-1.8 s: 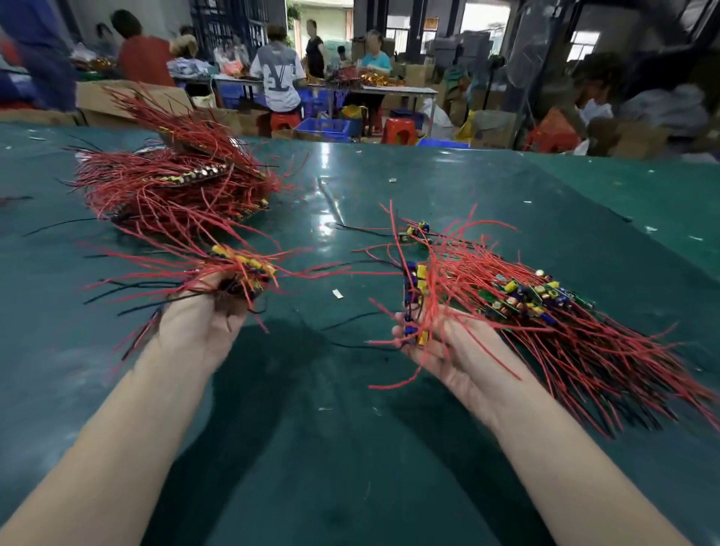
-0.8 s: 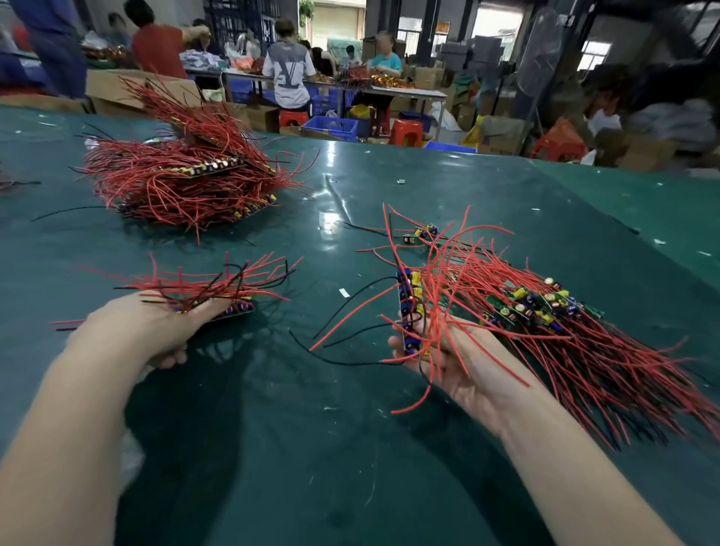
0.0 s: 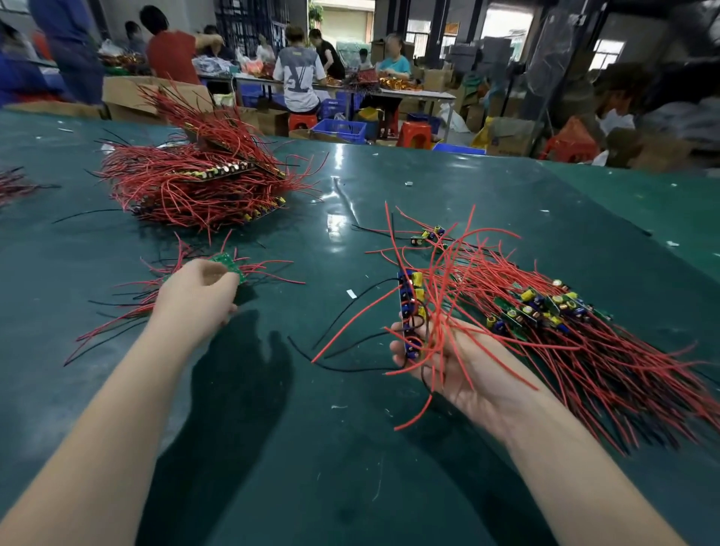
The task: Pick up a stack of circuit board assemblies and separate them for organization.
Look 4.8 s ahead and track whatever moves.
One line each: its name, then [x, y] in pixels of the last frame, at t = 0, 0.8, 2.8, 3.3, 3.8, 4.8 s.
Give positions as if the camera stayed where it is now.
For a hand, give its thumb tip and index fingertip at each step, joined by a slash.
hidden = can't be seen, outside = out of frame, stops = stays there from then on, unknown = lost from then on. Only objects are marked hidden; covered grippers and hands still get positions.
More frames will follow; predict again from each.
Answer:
green circuit board panel with wires: [223, 268] [209, 283] stops
strip of wired circuit boards: [412, 314] [387, 331] [355, 312] [356, 307] [299, 288] [290, 289]
small circuit board with red and black wires: hidden hidden hidden [393, 316] [413, 316] [449, 285]
left hand: [230, 273]/[233, 271] [368, 326]/[379, 299] unknown
right hand: [418, 323]/[399, 322] [388, 346]/[376, 335] [391, 333]/[384, 316] [404, 337]/[383, 319] [416, 320]/[411, 309] [452, 298]/[454, 284]

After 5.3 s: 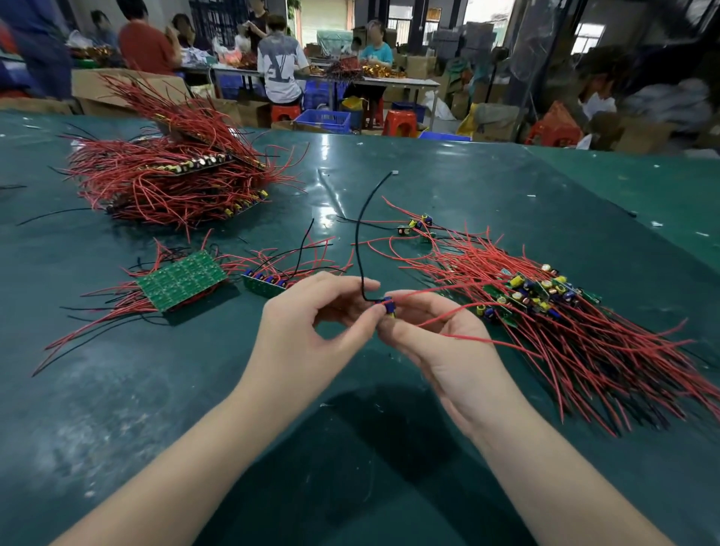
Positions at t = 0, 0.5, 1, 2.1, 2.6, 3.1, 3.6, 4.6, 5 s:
small circuit board with red and black wires: [388, 307] [381, 313] [374, 320] [379, 331] [378, 334] [377, 338] [377, 342] [392, 331] [390, 334]
left hand: [377, 306]/[382, 284] [357, 297]/[375, 297] [358, 297]/[375, 294] [353, 303]/[357, 303] [351, 303]/[357, 305] [344, 291]/[362, 283] [326, 273]/[352, 268] [290, 249]/[306, 247] [286, 266]/[306, 264]
right hand: [382, 328]/[380, 303] [382, 340]/[377, 307] [376, 340]/[370, 316] [371, 342]/[377, 333] [370, 337]/[374, 328] [378, 339]/[373, 331] [380, 343]/[370, 336] [394, 329]/[388, 325] [378, 335]/[387, 327]

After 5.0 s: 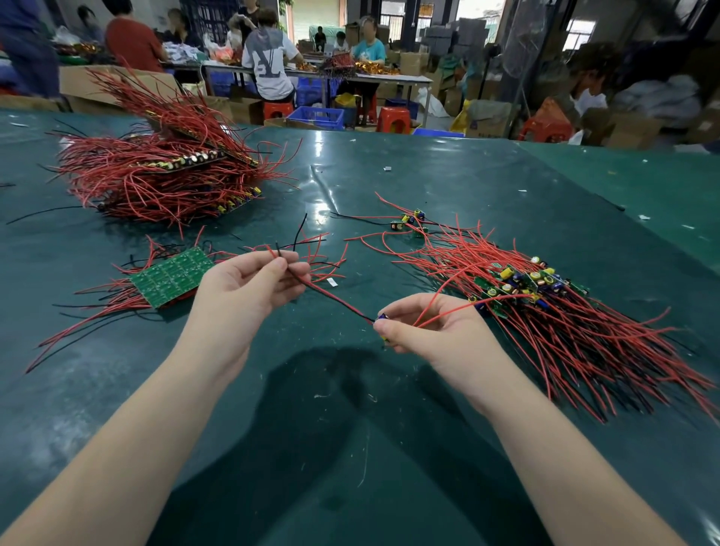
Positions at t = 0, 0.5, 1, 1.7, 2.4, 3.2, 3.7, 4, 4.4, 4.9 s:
small circuit board with red and black wires: [382, 326] [383, 329] [370, 341] [382, 328] [371, 341] [384, 314] [371, 313] [367, 314] [363, 301] [365, 293]
left hand: [280, 261]/[299, 258] [279, 249]/[284, 243] [279, 255]/[278, 247] [269, 252]/[276, 253] [276, 251]/[282, 252] [293, 243]/[326, 256] [363, 320]/[366, 306] [373, 324]/[371, 304] [355, 297]/[364, 292] [354, 293]/[368, 280]
right hand: [371, 328]/[379, 320] [377, 326]/[376, 322] [372, 341]/[361, 334] [383, 326]/[375, 324] [372, 338]/[361, 334] [383, 315]/[379, 309] [379, 315]/[373, 293] [383, 318]/[387, 308] [376, 312]/[382, 309] [396, 302]/[401, 291]

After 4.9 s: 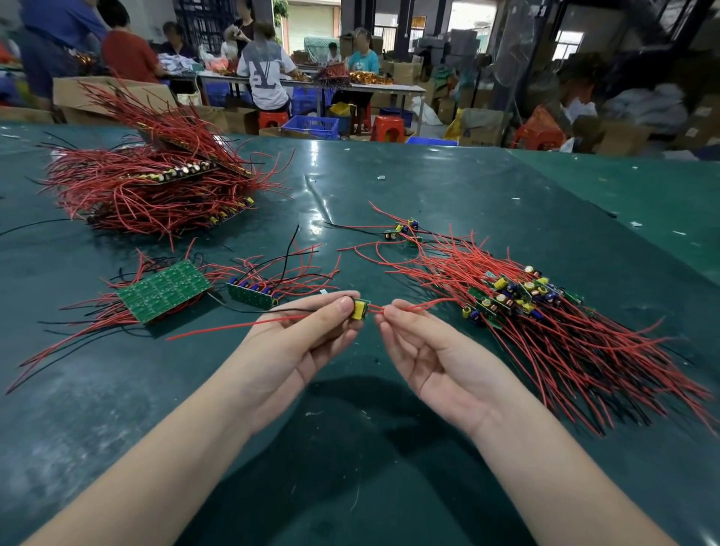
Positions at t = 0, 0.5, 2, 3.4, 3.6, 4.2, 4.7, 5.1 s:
small circuit board with red and black wires: [358, 310] [357, 305] [337, 298] [302, 284] [298, 287] [297, 275] [283, 266] [288, 272]
left hand: [346, 309]/[361, 296] [342, 309]/[351, 300] [327, 297]/[330, 289] [289, 280]/[293, 276] [288, 280]/[291, 277] [284, 273]/[292, 269] [267, 260]/[279, 264] [273, 264]/[279, 265]
right hand: [389, 318]/[394, 307] [396, 308]/[403, 297] [416, 310]/[420, 302] [413, 316]/[409, 322] [400, 343]/[402, 353] [398, 326]/[400, 338] [400, 317]/[419, 347] [410, 304]/[417, 335]

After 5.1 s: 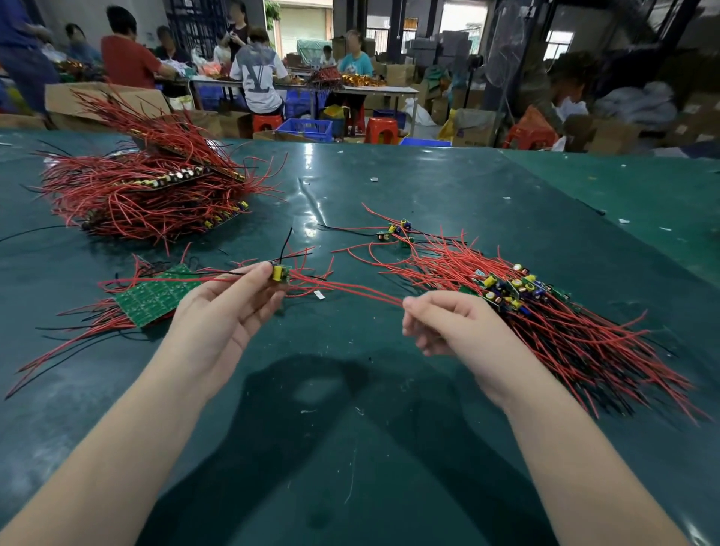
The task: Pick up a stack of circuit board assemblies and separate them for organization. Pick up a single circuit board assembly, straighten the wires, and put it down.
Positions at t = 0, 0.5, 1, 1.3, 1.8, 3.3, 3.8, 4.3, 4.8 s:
strip of wired circuit boards: [241, 293] [241, 293] [241, 293] [241, 293] [241, 293] [345, 323] [337, 323] [332, 314] [335, 310]
small circuit board with red and black wires: [279, 274] [289, 276] [353, 309] [378, 289] [480, 279] stops
left hand: [266, 267]/[271, 267] [277, 272]/[283, 279] [333, 296]/[352, 307] [328, 289]/[361, 301] [246, 289]/[264, 279] [324, 304]/[326, 302] [343, 324]/[328, 295] [332, 316]/[333, 300] [328, 311]/[335, 297]
right hand: [400, 303]/[406, 333] [421, 268]/[404, 274] [355, 305]/[340, 334] [386, 283]/[357, 311] [479, 282]/[466, 276] [364, 318]/[357, 336] [354, 328]/[350, 310] [354, 321]/[356, 316] [360, 315]/[358, 316]

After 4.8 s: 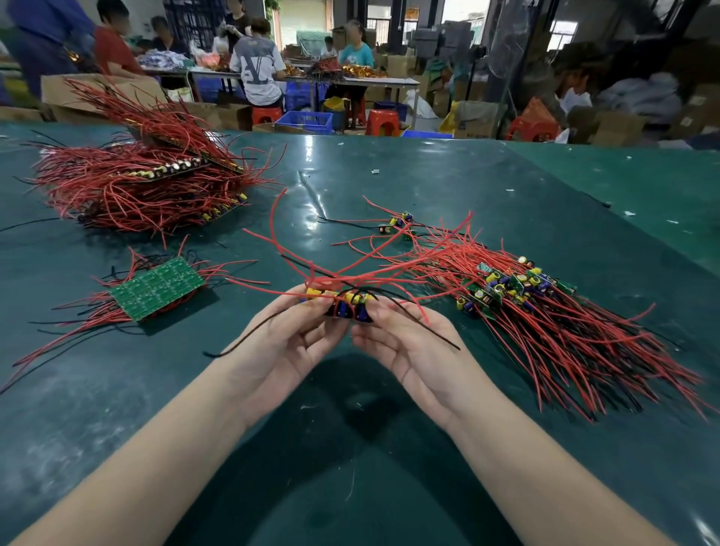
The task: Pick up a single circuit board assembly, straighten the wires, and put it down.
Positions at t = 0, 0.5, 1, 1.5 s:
strip of wired circuit boards: [335, 302] [276, 293] [251, 304] [220, 317]
small circuit board with red and black wires: [362, 306] [380, 296] [411, 288] [366, 328]
left hand: [328, 303]/[336, 289] [272, 280]/[286, 279] [218, 286]/[157, 205] [362, 325]/[368, 300]
right hand: [362, 308]/[360, 308] [384, 297]/[371, 296] [411, 280]/[397, 275] [365, 311]/[334, 328]

